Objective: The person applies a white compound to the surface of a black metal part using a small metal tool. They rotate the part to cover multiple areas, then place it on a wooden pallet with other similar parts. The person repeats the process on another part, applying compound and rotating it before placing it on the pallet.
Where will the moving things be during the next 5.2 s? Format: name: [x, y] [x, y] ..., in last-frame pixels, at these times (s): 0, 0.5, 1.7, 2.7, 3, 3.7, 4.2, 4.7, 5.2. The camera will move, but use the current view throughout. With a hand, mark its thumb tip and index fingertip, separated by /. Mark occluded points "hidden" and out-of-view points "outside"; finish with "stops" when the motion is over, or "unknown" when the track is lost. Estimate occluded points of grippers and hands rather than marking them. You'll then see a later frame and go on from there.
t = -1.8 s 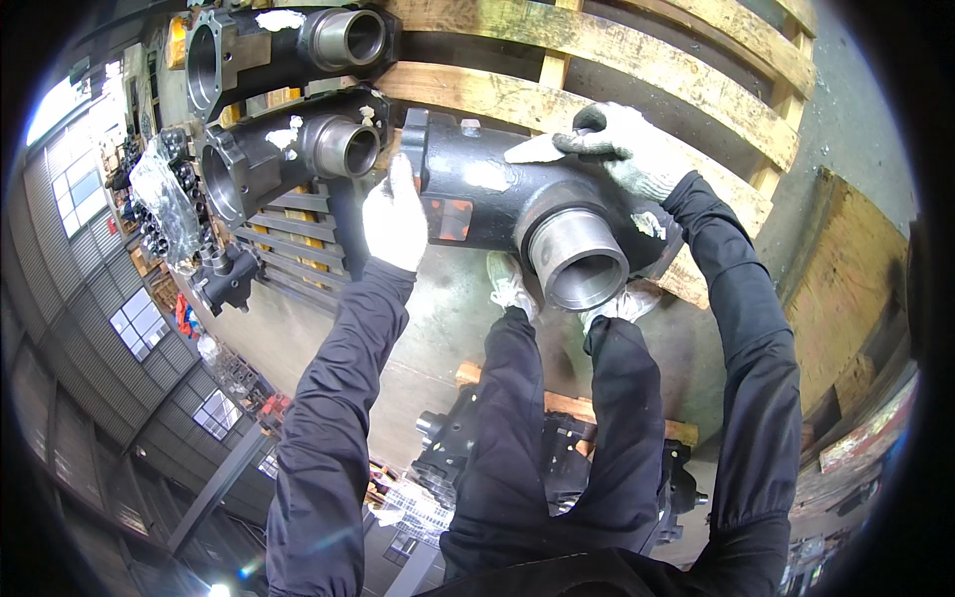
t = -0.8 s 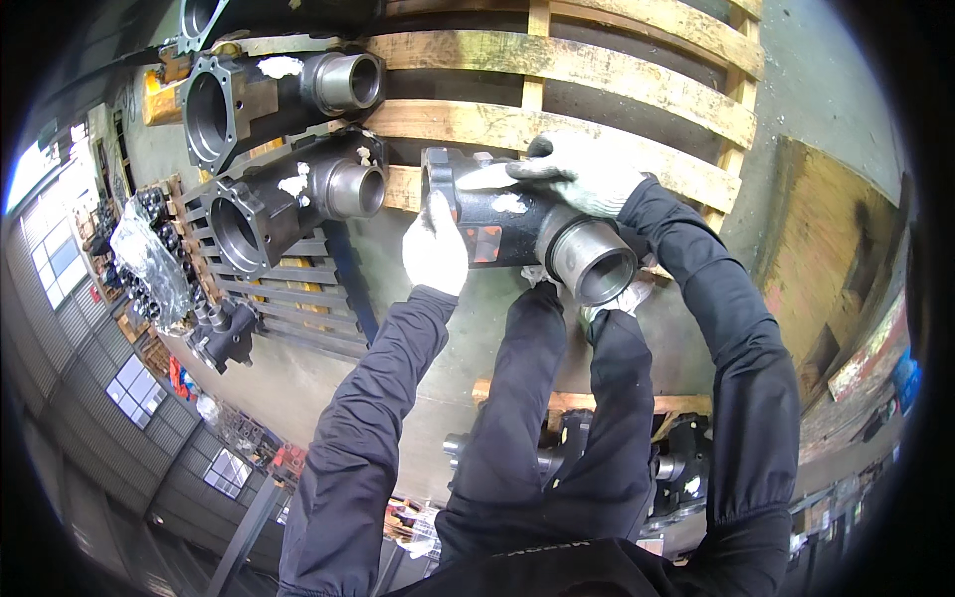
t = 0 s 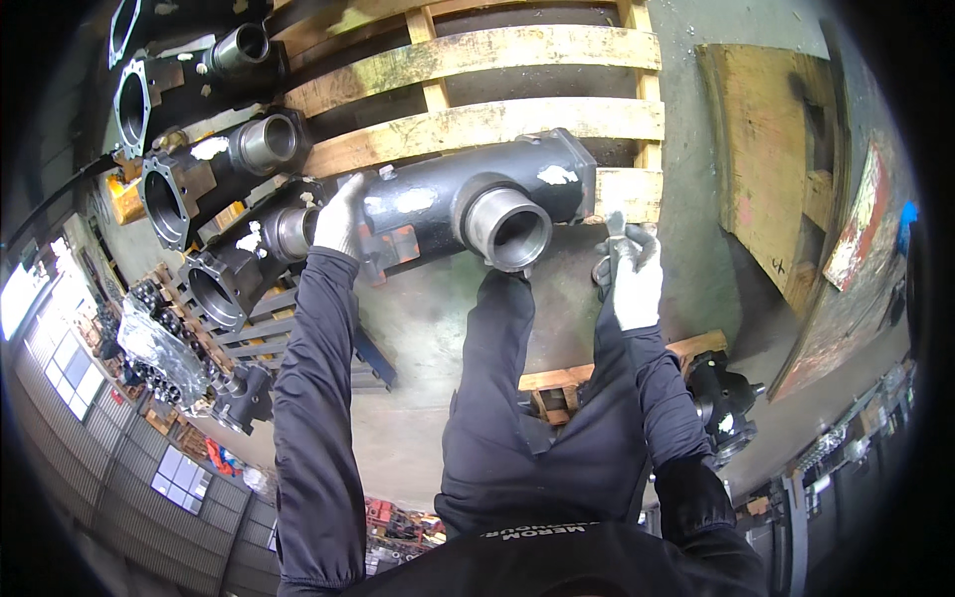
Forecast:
black cast metal housing: [460, 201] [492, 226] [554, 239] [577, 227] [574, 225] [606, 248] [615, 243] [635, 241] [570, 252]
small metal putty knife: [616, 227] [632, 242] [658, 253] [646, 184] [657, 249] [689, 278] [685, 268] [706, 279] [736, 279]
left hand: [357, 175]/[373, 176] [385, 234]/[399, 240] [519, 305]/[495, 292] [508, 227]/[501, 228] [574, 265]/[542, 247] [692, 294]/[662, 285] [686, 303]/[658, 281] [658, 316]/[647, 304] [539, 350]/[528, 325]
right hand: [620, 244]/[625, 232] [617, 263]/[618, 258] [636, 277]/[650, 265] [635, 208]/[647, 192] [640, 270]/[652, 263] [673, 297]/[679, 293] [673, 284]/[674, 280] [692, 293]/[694, 295] [738, 298]/[733, 283]

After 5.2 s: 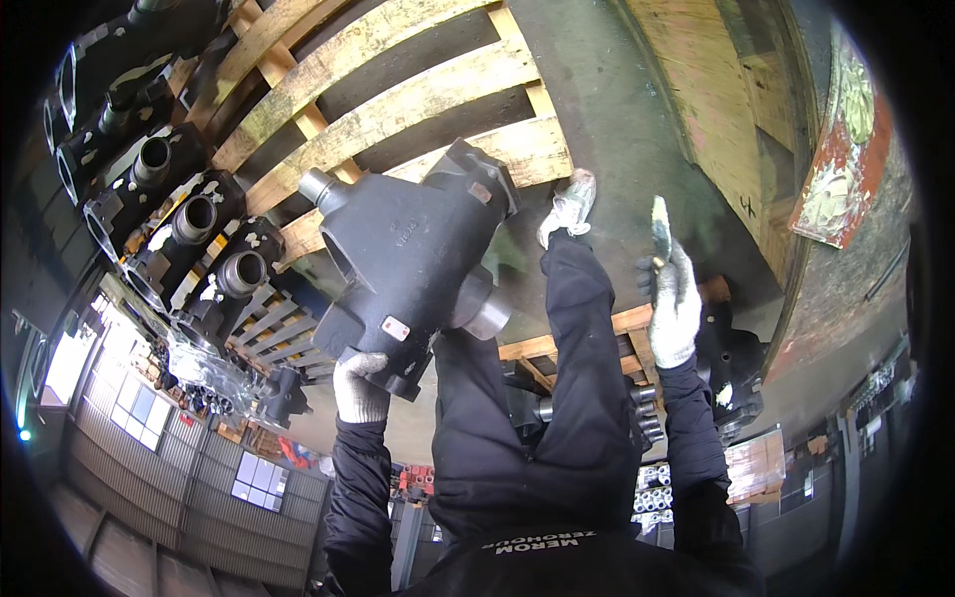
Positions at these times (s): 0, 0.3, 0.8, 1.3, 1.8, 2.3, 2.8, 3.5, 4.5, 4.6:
black cast metal housing: [410, 254] [408, 258] [396, 255] [396, 258] [390, 261] [394, 265] [396, 270] [392, 270] [416, 280] [417, 280]
small metal putty knife: [661, 239] [760, 287] [826, 234] [810, 223] [798, 236] [514, 178] [477, 177] [470, 181] [494, 199] [494, 200]
left hand: [374, 360]/[375, 334] [359, 358]/[356, 350] [326, 345]/[325, 346] [327, 344]/[326, 348] [328, 340]/[327, 347] [333, 356]/[332, 354] [331, 359]/[330, 360] [338, 361]/[339, 362] [456, 372]/[430, 349] [460, 373]/[433, 350]
right hand: [662, 267]/[661, 244] [742, 311]/[759, 282] [822, 268]/[821, 250] [812, 242]/[806, 235] [797, 257]/[793, 245] [539, 198]/[525, 179] [503, 169]/[476, 172] [482, 194]/[475, 174] [491, 212]/[502, 205] [490, 212]/[502, 205]

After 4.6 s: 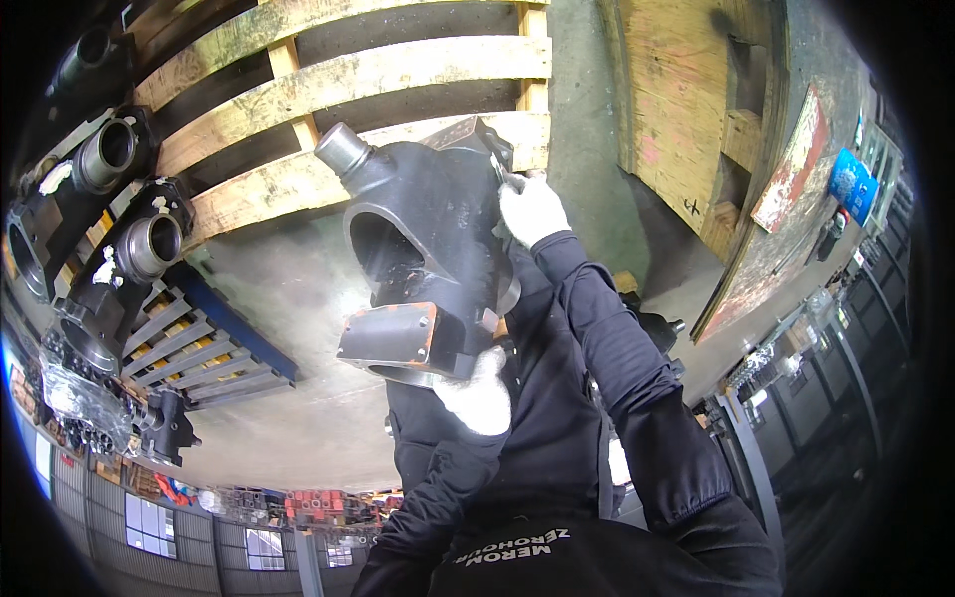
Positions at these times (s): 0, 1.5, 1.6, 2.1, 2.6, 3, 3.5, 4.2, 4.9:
black cast metal housing: [430, 251] [437, 245] [438, 245] [434, 250] [427, 245] [446, 237] [498, 201] [554, 148] [561, 187]
small metal putty knife: [504, 176] [489, 188] [482, 193] [502, 199] [518, 192] [557, 92] [492, 115] [705, 136] [680, 238]
left hand: [493, 352]/[447, 332] [483, 362]/[460, 343] [480, 358]/[458, 344] [476, 361]/[449, 336] [475, 344]/[437, 322] [557, 288]/[527, 269] [628, 203]/[584, 212] [644, 228]/[622, 195] [641, 307]/[599, 232]
right hand: [506, 187]/[505, 183] [483, 206]/[489, 172] [479, 214]/[478, 190] [507, 226]/[502, 204] [537, 230]/[545, 205] [535, 137]/[550, 116] [536, 212]/[515, 125] [659, 194]/[674, 162] [637, 265]/[641, 255]

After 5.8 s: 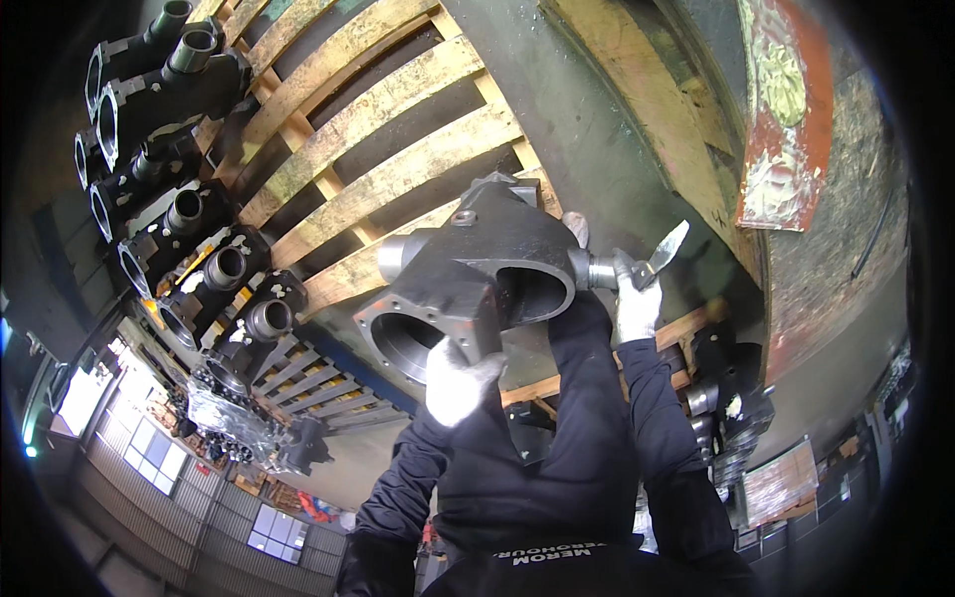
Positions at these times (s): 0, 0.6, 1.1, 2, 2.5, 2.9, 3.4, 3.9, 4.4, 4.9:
black cast metal housing: [475, 272] [403, 275] [394, 287] [457, 302] [513, 289] [501, 239] [515, 247] [542, 218] [438, 246] [393, 255]
small metal putty knife: [658, 258] [560, 288] [534, 335] [636, 312] [674, 222] [649, 244] [649, 268] [620, 291] [589, 315] [615, 285]
left hand: [500, 358]/[487, 347] [302, 312]/[352, 298] [335, 325]/[351, 317] [468, 396]/[458, 381] [567, 370]/[550, 369] [558, 267]/[538, 249] [575, 332]/[549, 301] [577, 293]/[562, 268] [447, 345]/[431, 301] [327, 265]/[345, 264]
right hand: [619, 258]/[628, 263] [500, 311]/[549, 283] [472, 347]/[501, 320] [588, 326]/[602, 323] [634, 242]/[651, 240] [614, 246]/[618, 257] [618, 266]/[617, 277] [613, 286]/[609, 295] [552, 306]/[556, 317] [581, 299]/[595, 298]

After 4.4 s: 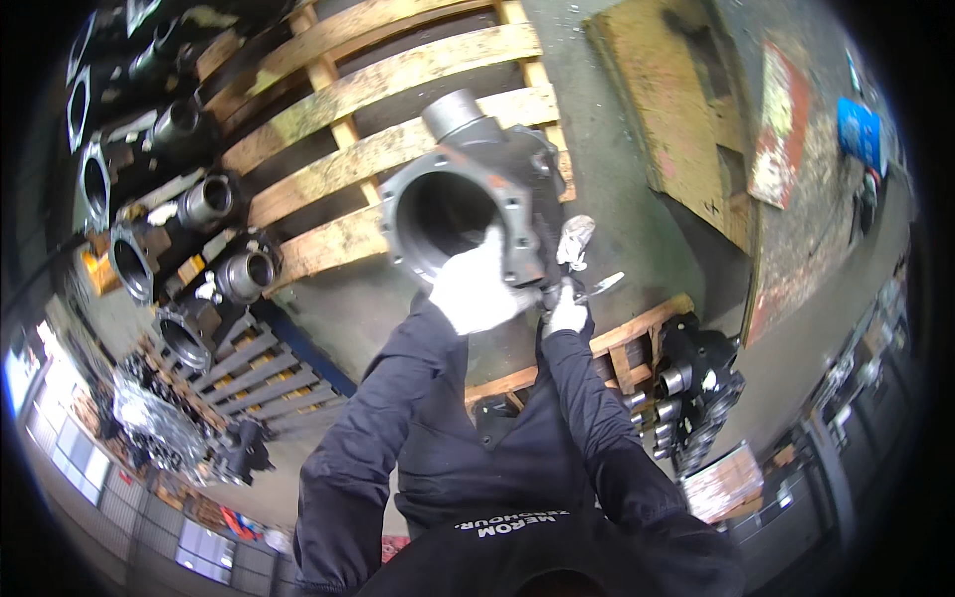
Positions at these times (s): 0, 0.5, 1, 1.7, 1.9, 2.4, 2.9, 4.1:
small metal putty knife: [597, 288] [638, 251] [696, 246] [757, 216] [750, 216] [743, 212] [753, 222] [740, 197]
left hand: [522, 281]/[501, 238] [406, 177]/[414, 186] [448, 260]/[444, 253] [401, 243]/[393, 238] [401, 244]/[402, 253] [408, 244]/[405, 250] [411, 235]/[406, 236] [425, 229]/[417, 228]
right hand: [565, 278]/[562, 292] [611, 261]/[619, 263] [687, 261]/[680, 255] [754, 231]/[751, 229] [748, 229]/[743, 232] [741, 222]/[733, 225] [750, 232]/[740, 236] [742, 205]/[735, 213]

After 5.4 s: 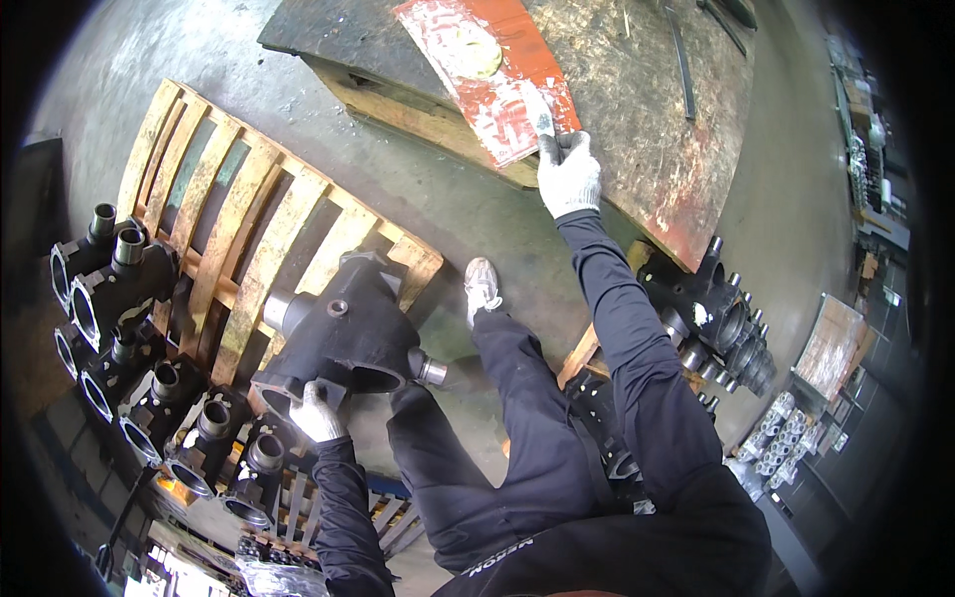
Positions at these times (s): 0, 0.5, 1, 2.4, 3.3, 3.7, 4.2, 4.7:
black cast metal housing: [343, 334] [340, 336] [335, 343] [329, 350] [328, 349] [327, 349] [328, 349] [336, 347]
small metal putty knife: [543, 127] [521, 137] [397, 292] [381, 312] [380, 328] [371, 347] [376, 341] [443, 282]
left hand: [311, 384]/[306, 379] [313, 386]/[317, 386] [316, 397]/[319, 397] [310, 410]/[315, 409] [312, 406]/[315, 405] stops
right hand: [546, 133]/[563, 145] [518, 142]/[544, 144] [410, 305]/[404, 295] [394, 330]/[386, 318] [397, 346]/[388, 330] [385, 365]/[372, 348] [389, 358]/[376, 343] [448, 306]/[453, 281]

